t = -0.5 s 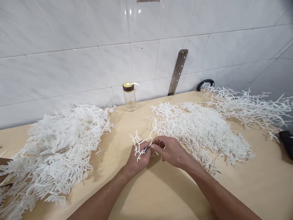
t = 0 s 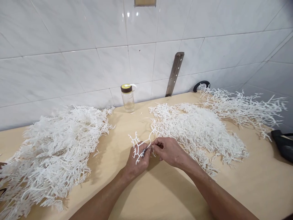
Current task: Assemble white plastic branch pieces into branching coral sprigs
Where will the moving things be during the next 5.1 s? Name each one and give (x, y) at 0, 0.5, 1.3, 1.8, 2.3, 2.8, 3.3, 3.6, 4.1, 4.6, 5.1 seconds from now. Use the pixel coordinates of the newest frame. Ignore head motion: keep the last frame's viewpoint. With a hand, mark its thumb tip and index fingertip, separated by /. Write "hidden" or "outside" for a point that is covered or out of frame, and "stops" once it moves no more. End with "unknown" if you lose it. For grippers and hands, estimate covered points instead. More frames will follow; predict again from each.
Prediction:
white plastic branching coral sprig: (142, 145) (142, 143) (132, 134) (133, 135) (135, 138) (135, 140) (135, 140) (135, 140) (135, 141) (134, 139) (136, 142)
left hand: (152, 148)/(151, 156) (152, 145)/(149, 154) (143, 137)/(143, 141) (145, 139)/(143, 144) (148, 143)/(146, 146) (148, 143)/(149, 144) (148, 144)/(147, 147) (147, 144)/(147, 147) (150, 145)/(146, 150) (147, 141)/(145, 145) (150, 144)/(149, 147)
right hand: (156, 146)/(153, 151) (163, 136)/(160, 138) (150, 140)/(149, 138) (148, 142)/(148, 143) (150, 140)/(151, 143) (151, 142)/(152, 143) (152, 142)/(153, 145) (152, 142)/(152, 145) (152, 142)/(150, 145) (169, 134)/(168, 136) (152, 145)/(151, 148)

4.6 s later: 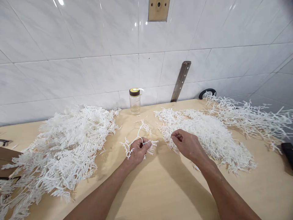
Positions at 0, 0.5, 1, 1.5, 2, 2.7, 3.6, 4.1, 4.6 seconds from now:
left hand: (152, 142)/(150, 146) (155, 145)/(154, 149) (153, 144)/(151, 150) (155, 146)/(151, 152) (152, 143)/(151, 146) stops
right hand: (174, 138)/(173, 139) (157, 146)/(156, 150) (158, 143)/(156, 146) (161, 141)/(160, 145) (166, 138)/(164, 140) (156, 145)/(157, 150) (155, 145)/(152, 148) (155, 147)/(153, 149) (153, 147)/(153, 152)

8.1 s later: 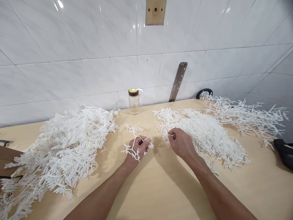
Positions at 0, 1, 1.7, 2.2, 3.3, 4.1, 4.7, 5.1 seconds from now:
white plastic branching coral sprig: (136, 142) (137, 144) (136, 144) (136, 144) (138, 148) (137, 145) (136, 142) (135, 145)
right hand: (171, 135)/(169, 135) (152, 144)/(151, 146) (159, 141)/(159, 141) (150, 144)/(151, 148) (150, 146)/(151, 151) (151, 142)/(154, 150) (151, 145)/(152, 149) (154, 146)/(155, 150)

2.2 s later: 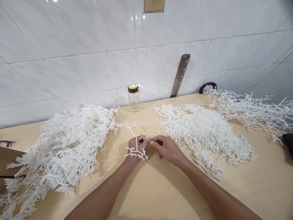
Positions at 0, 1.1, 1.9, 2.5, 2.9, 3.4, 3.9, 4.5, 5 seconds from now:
white plastic branching coral sprig: (137, 142) (138, 146) (137, 143) (136, 140) (136, 143) (134, 136) (135, 138) (136, 138) (138, 144)
left hand: (150, 138)/(150, 141) (150, 138)/(149, 143) (151, 137)/(150, 140) (151, 136)/(150, 141) (150, 136)/(149, 141) (140, 129)/(149, 130) (144, 130)/(151, 127) (151, 136)/(154, 136) (151, 136)/(149, 140)
right hand: (151, 142)/(152, 146) (151, 144)/(152, 149) (152, 140)/(155, 148) (152, 143)/(153, 147) (155, 144)/(156, 147) (182, 124)/(183, 123) (151, 144)/(147, 139) (154, 139)/(155, 142) (153, 139)/(155, 144)

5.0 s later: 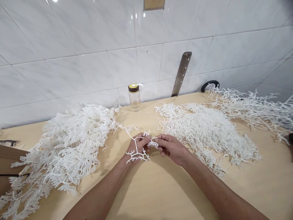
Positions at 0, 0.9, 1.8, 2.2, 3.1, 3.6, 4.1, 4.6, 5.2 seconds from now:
left hand: (152, 136)/(150, 140) (155, 141)/(153, 147) (157, 140)/(153, 149) (157, 139)/(152, 148) (154, 139)/(153, 145) (156, 138)/(150, 145) (157, 138)/(151, 145) (157, 139)/(153, 146) (155, 137)/(150, 143)
right hand: (154, 139)/(156, 143) (155, 139)/(157, 143) (159, 141)/(159, 143) (160, 139)/(159, 141) (164, 134)/(162, 133) (157, 139)/(157, 142) (158, 139)/(158, 142) (161, 138)/(161, 143) (157, 139)/(156, 141)

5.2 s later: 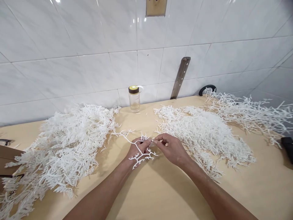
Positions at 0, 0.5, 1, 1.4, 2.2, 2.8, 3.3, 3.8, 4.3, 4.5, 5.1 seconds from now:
right hand: (156, 141)/(155, 143) (158, 140)/(157, 144) (158, 137)/(156, 136) (154, 141)/(154, 143) (154, 142)/(155, 147) (154, 142)/(155, 146) (153, 144)/(155, 146) (153, 144)/(155, 146) (153, 148)/(152, 152) (157, 141)/(156, 142) (152, 145)/(154, 144)

